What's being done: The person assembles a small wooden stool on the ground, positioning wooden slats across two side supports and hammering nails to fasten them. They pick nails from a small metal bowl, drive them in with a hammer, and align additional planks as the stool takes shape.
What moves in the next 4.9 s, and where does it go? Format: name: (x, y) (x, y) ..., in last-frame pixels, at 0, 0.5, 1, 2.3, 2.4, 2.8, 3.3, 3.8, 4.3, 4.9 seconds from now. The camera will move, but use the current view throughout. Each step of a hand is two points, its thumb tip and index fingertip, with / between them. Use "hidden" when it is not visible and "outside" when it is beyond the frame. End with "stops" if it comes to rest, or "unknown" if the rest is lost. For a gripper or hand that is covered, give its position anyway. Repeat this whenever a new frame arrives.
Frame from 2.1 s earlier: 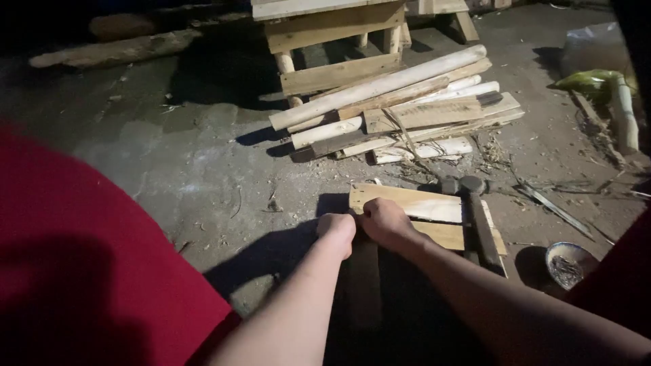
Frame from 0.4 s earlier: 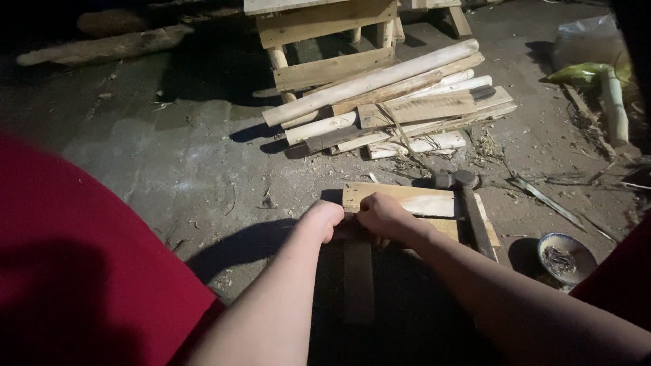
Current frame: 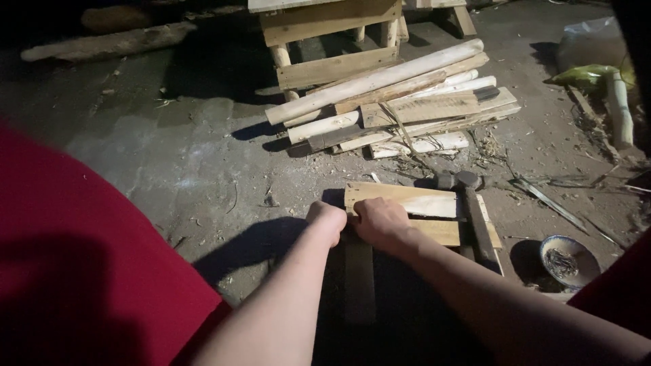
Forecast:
left hand: (341, 214)/(330, 216) (344, 223)/(331, 217) (344, 208)/(340, 209) (315, 198)/(323, 207) (326, 203)/(333, 210) (335, 222)/(338, 216) (336, 215)/(344, 216) (348, 207)/(348, 206) (342, 207)/(348, 204) (338, 212)/(346, 209)
right hand: (356, 219)/(364, 224) (372, 224)/(361, 226) (366, 216)/(364, 207) (362, 211)/(361, 215) (363, 208)/(366, 219) (367, 211)/(367, 218) (373, 210)/(368, 215) (376, 206)/(373, 208) (368, 207)/(363, 208) (366, 209)/(363, 214)

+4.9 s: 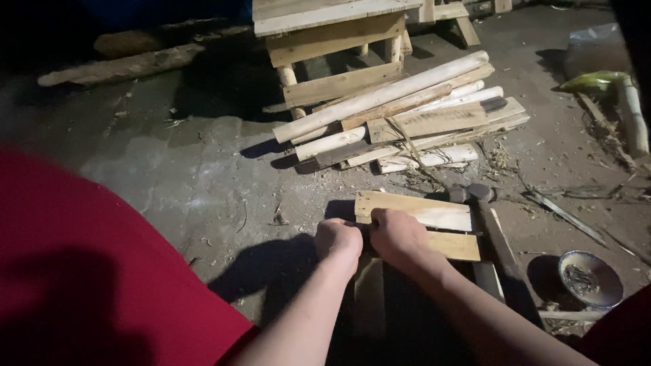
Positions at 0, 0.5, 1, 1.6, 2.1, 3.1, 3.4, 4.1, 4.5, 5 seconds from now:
left hand: (348, 231)/(355, 228) (349, 230)/(357, 229) (347, 229)/(355, 229) (347, 233)/(354, 231) (342, 230)/(344, 233) (350, 246)/(352, 244) (354, 238)/(347, 235) (361, 239)/(333, 249) (358, 229)/(368, 233) (359, 241)/(368, 235)
right hand: (376, 228)/(373, 233) (380, 227)/(379, 235) (378, 226)/(381, 235) (383, 232)/(384, 240) (377, 230)/(376, 237) (376, 231)/(377, 228) (375, 231)/(378, 227) (376, 227)/(378, 238) (366, 230)/(376, 242) (365, 237)/(374, 245)

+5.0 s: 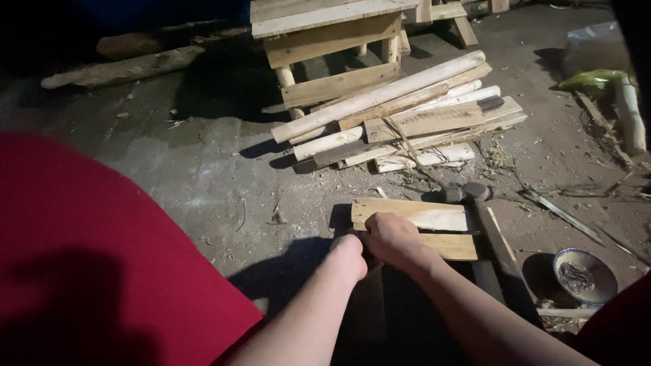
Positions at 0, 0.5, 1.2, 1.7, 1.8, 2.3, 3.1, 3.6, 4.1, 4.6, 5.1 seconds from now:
left hand: (358, 239)/(367, 233) (361, 237)/(366, 235) (354, 236)/(359, 236) (357, 238)/(366, 233) (358, 238)/(371, 235) (354, 244)/(359, 237) (367, 232)/(351, 248) (356, 220)/(345, 242) (360, 223)/(355, 244) (361, 220)/(353, 242) (353, 225)/(361, 235)
right hand: (364, 236)/(372, 243) (373, 237)/(375, 243) (374, 229)/(376, 240) (362, 234)/(375, 243) (369, 232)/(377, 242) (369, 232)/(378, 244) (369, 231)/(374, 243) (371, 228)/(382, 231) (382, 232)/(375, 231) (386, 231)/(378, 231) (374, 232)/(376, 234)

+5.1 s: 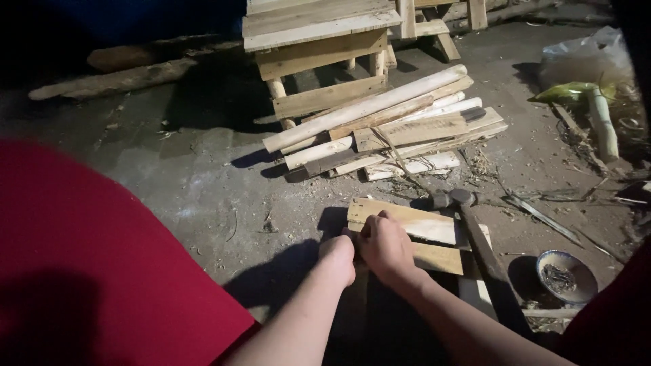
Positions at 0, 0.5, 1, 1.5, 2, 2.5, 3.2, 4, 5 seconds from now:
left hand: (342, 230)/(351, 240) (358, 243)/(349, 250) (356, 246)/(363, 245) (347, 237)/(350, 249) (350, 248)/(363, 248) (348, 246)/(360, 249) (345, 251)/(354, 247) (337, 239)/(352, 248) (336, 251)/(346, 262)
right hand: (363, 236)/(365, 239) (371, 236)/(371, 236) (357, 242)/(366, 248) (362, 240)/(369, 245) (359, 243)/(366, 248) (361, 243)/(366, 249) (353, 239)/(364, 256) (353, 225)/(348, 240) (463, 271)/(472, 269)

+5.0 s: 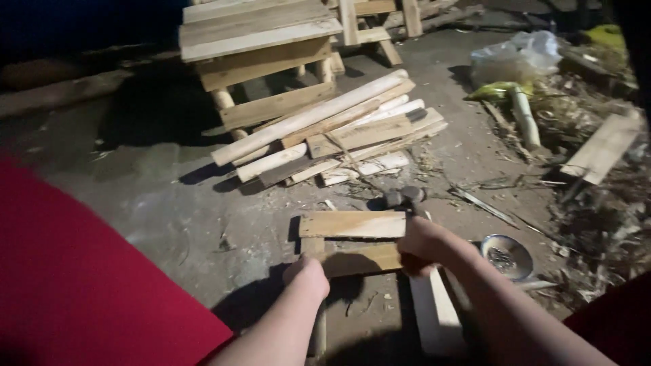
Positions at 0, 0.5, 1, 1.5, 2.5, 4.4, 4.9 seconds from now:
wooden slat frame: (354, 243) (364, 244) stops
left hand: (299, 255)/(309, 266) (311, 260)/(316, 273) (311, 266)/(315, 272) (308, 264)/(317, 275) stops
right hand: (418, 261)/(426, 259) (509, 246)/(508, 258) (513, 252)/(517, 271) (528, 260)/(555, 290) (615, 321)/(610, 316) (598, 339)/(582, 321) (588, 342)/(580, 327)

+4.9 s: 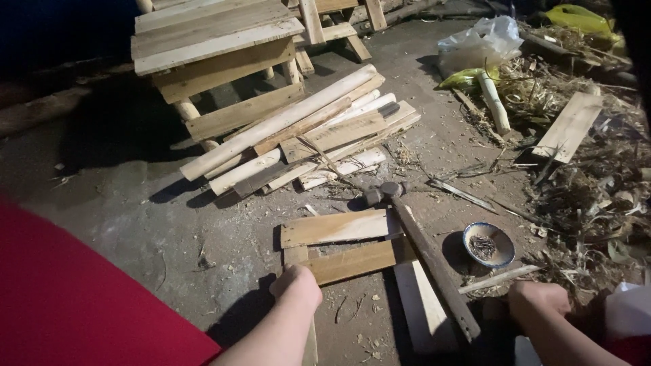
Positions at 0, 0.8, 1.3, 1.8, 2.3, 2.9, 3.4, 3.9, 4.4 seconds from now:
wooden slat frame: (339, 245) (339, 243) (340, 243) (338, 244) (315, 250) stops
small blue-rimmed bowl of nails: (488, 245) (488, 245) (488, 245) (489, 243) (425, 154) (312, 153) (294, 145) (300, 129) (295, 135)
left hand: (283, 271)/(297, 282) (283, 268)/(295, 280) (283, 267)/(296, 282) (284, 270)/(284, 283) (277, 197)/(286, 207) (233, 136)/(272, 153) (216, 135)/(266, 157) (276, 134)/(261, 139) (270, 127)/(260, 135)
right hand: (560, 308)/(552, 295) (543, 309)/(542, 318) (535, 289)/(542, 299) (504, 270)/(517, 275) (441, 152)/(449, 170) (330, 140)/(333, 149) (324, 139)/(286, 143) (327, 144)/(312, 162) (322, 144)/(297, 160)

